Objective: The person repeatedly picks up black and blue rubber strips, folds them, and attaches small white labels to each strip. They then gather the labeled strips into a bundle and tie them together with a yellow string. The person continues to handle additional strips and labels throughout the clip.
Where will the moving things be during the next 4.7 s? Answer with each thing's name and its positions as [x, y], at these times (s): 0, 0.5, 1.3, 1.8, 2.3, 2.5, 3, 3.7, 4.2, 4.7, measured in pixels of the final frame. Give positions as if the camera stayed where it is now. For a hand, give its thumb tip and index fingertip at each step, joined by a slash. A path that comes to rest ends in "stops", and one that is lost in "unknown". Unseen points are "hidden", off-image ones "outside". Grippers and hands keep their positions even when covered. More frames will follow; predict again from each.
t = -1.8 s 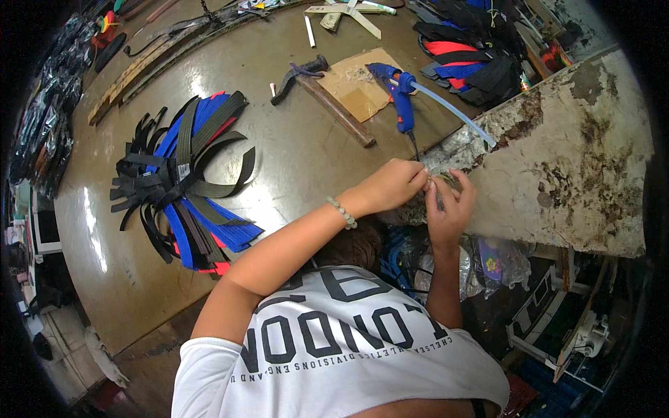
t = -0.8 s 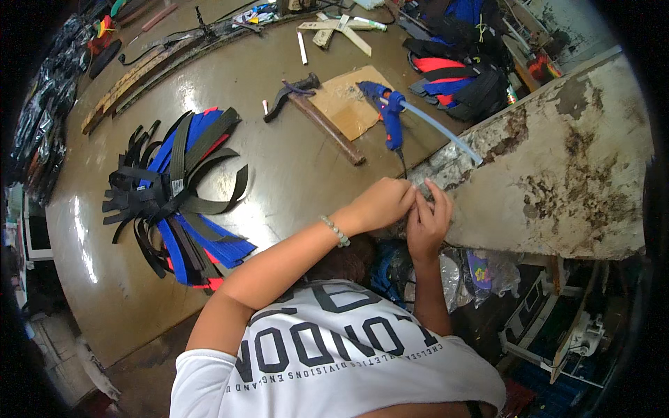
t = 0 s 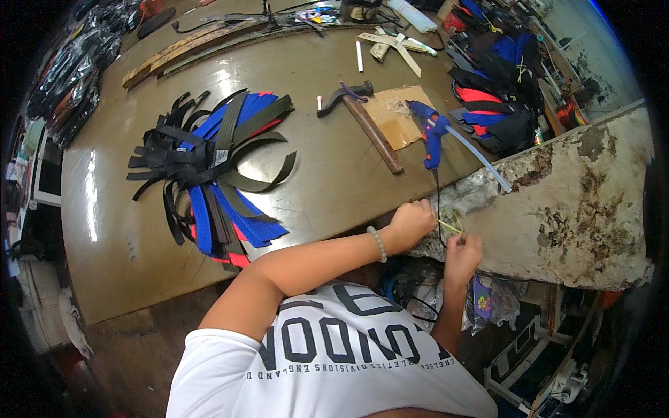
thin purple strip with a pink tip: [353, 93] [353, 93] [351, 85] [322, 69] [205, 142] [205, 141] [200, 168] [195, 172] [200, 142] [193, 138]
olive and black sandal strap with white label: [221, 161] [221, 161] [221, 161] [165, 176] [165, 185] [180, 179] [173, 179] [175, 184] [179, 183] [184, 167]
left hand: [420, 221]/[419, 216] [259, 179]/[235, 146] [193, 198]/[168, 193] [197, 192]/[182, 177] [188, 177]/[184, 172] [201, 172]/[195, 171] [170, 176]/[178, 176] [173, 175]/[179, 176] [204, 196]/[187, 184] [196, 170]/[202, 175]
right hand: [458, 237]/[460, 237] [385, 154]/[389, 147] [360, 88]/[365, 84] [326, 81]/[333, 84] [212, 148]/[219, 147] [213, 148]/[216, 149] [210, 171]/[212, 162] [206, 177]/[210, 168] [208, 147]/[213, 148] [212, 141]/[214, 143]

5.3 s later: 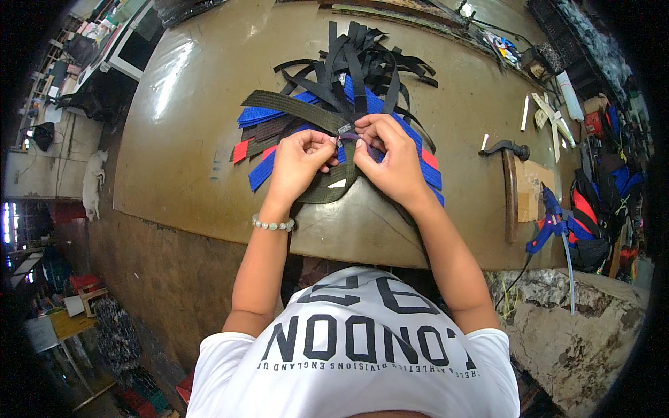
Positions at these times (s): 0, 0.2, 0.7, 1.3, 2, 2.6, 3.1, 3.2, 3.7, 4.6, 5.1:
thin purple strip with a pink tip: [350, 137] [352, 138] [368, 106] [354, 136] [402, 90] [415, 153] [387, 160] [387, 159] [384, 159] [457, 124] [522, 137]
olive and black sandal strap with white label: [346, 131] [345, 131] [347, 130] [346, 130] [339, 114] [210, 124] [216, 140] stops
left hand: [334, 141]/[334, 145] [335, 140]/[334, 145] [352, 144]/[338, 145] [334, 141]/[334, 144] [330, 134]/[316, 137] [232, 136]/[226, 120] [367, 160]/[359, 159] [367, 159]/[359, 157] [365, 157]/[357, 157] [373, 186]/[371, 166] [357, 186]/[361, 171]
right hand: [360, 144]/[367, 141] [359, 145]/[366, 140] [378, 118]/[376, 119] [359, 144]/[366, 140] [405, 106]/[396, 109] [411, 152]/[408, 155] [395, 171]/[402, 171] [393, 171]/[400, 172] [388, 174]/[396, 171] [465, 148]/[459, 145] [517, 146]/[519, 150]

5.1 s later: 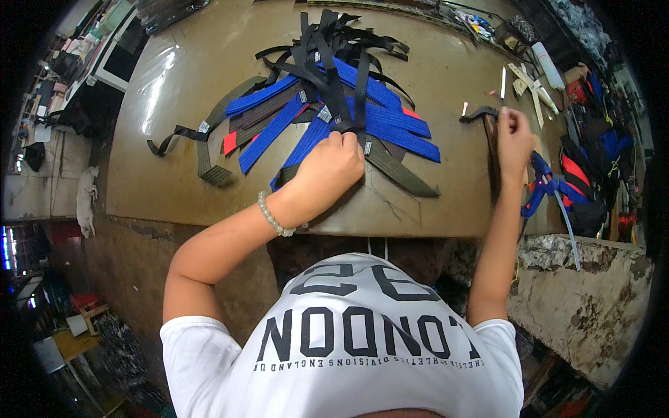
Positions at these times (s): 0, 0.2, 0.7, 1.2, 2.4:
thin purple strip with a pink tip: [503, 106] [482, 90] [335, 107] [330, 114] [369, 88]
olive and black sandal strap with white label: [363, 146] [356, 115] [329, 104] [328, 106] [181, 126]
left hand: [343, 163]/[345, 149] [336, 129]/[337, 119] [323, 119]/[317, 117] [314, 118]/[311, 122] [329, 133]/[315, 117]
right hand: [498, 114]/[501, 119] [485, 100]/[483, 105] [348, 111]/[353, 108] [339, 120]/[347, 114] [378, 95]/[376, 99]

